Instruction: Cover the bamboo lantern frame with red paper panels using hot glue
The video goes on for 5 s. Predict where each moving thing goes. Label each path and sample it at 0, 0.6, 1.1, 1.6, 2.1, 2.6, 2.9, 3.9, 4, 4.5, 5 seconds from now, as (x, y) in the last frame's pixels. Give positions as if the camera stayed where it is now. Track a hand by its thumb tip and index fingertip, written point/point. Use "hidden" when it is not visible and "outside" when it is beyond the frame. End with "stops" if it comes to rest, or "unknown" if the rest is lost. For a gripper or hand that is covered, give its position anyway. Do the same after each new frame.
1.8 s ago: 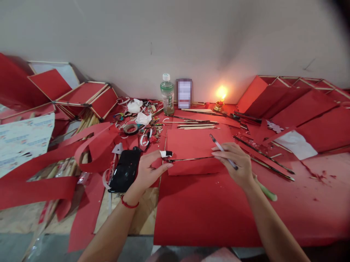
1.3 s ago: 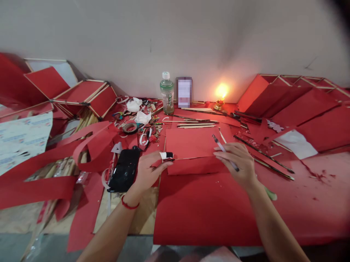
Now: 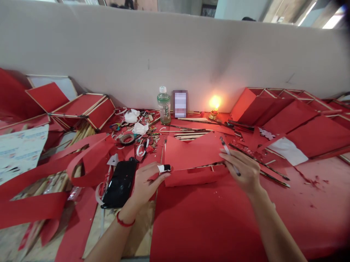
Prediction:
white pen-like glue applicator with dark tip: (230, 156) (235, 158) (229, 156) (230, 159) (236, 160) (248, 150) (236, 115) (223, 111) (223, 111) (223, 110) (213, 103)
left hand: (168, 172)/(170, 169) (169, 174)/(167, 171) (167, 171)/(166, 170) (165, 168)/(166, 168) (167, 168)/(167, 166) (165, 167)/(166, 164) (155, 163)/(161, 162) (168, 173)/(167, 170) stops
right hand: (226, 158)/(218, 155) (228, 160)/(225, 157) (223, 159)/(218, 155) (223, 162)/(219, 159) (227, 162)/(224, 160) (239, 149)/(235, 146) (231, 115)/(228, 110) (220, 113)/(224, 112) (220, 113)/(223, 112) (220, 112)/(223, 112) (208, 110)/(212, 109)

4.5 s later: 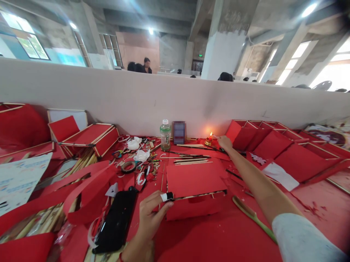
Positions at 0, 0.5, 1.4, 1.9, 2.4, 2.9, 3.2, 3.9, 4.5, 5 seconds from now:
white pen-like glue applicator with dark tip: (218, 138) (208, 132) (195, 134) (216, 139) (217, 140) (216, 139) (216, 140) (211, 215) (188, 220) (190, 223)
right hand: (215, 140)/(218, 139) (205, 138)/(208, 137) (195, 137)/(197, 136) (214, 143)/(217, 142) (212, 142)/(216, 141) (211, 142)/(215, 141) (217, 143)/(216, 139) (213, 214)/(209, 215) (191, 221)/(185, 221) (191, 226)/(186, 226)

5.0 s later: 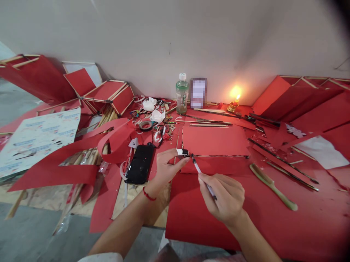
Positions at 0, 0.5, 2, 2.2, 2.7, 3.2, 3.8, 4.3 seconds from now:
white pen-like glue applicator with dark tip: (203, 177) (209, 173) (207, 153) (201, 145) (205, 142) (202, 146) (212, 156) (207, 174)
right hand: (205, 179)/(199, 178) (210, 170)/(208, 172) (198, 152)/(198, 154) (194, 147)/(198, 151) (196, 142)/(199, 147) (195, 146)/(198, 152) (205, 155)/(202, 157) (201, 169)/(197, 167)

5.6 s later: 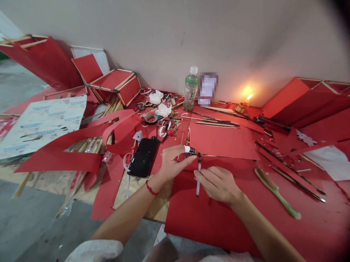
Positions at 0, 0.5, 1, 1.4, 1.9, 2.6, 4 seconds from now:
white pen-like glue applicator with dark tip: (199, 175) (200, 178) (207, 177) (218, 174) (221, 183) (300, 107) (254, 102)
left hand: (198, 156)/(194, 156) (198, 156)/(192, 156) (197, 156)/(193, 155) (197, 155)/(192, 155) (197, 156)/(191, 157) (195, 154)/(192, 153) (188, 161)/(186, 148)
right hand: (200, 176)/(195, 174) (201, 177)/(197, 175) (208, 176)/(203, 176) (214, 166)/(211, 168) (218, 182)/(213, 182) (305, 107)/(290, 102) (257, 96)/(255, 99)

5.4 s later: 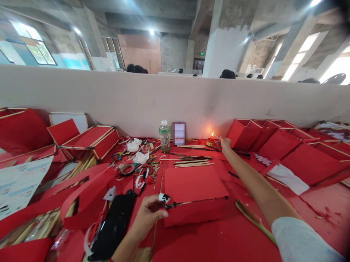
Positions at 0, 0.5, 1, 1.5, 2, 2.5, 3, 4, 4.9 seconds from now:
white pen-like glue applicator with dark tip: (219, 138) (219, 139) (218, 140) (229, 184) (185, 238) (183, 238) (181, 233) (184, 221) (180, 219)
left hand: (167, 215)/(163, 200) (167, 215)/(164, 200) (170, 213)/(167, 199) (168, 207)/(167, 202) (170, 218)/(167, 207) (170, 214)/(168, 207) stops

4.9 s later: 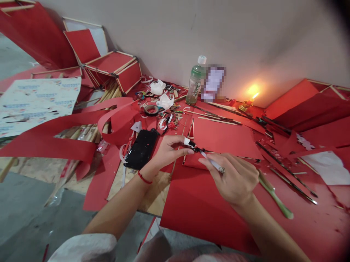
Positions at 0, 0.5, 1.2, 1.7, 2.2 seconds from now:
white pen-like glue applicator with dark tip: (212, 162) (223, 160) (213, 168) (218, 159) (220, 162)
right hand: (201, 159)/(208, 159) (214, 155)/(217, 159) (208, 163)/(204, 161) (212, 157)/(206, 157) (214, 160)/(209, 161)

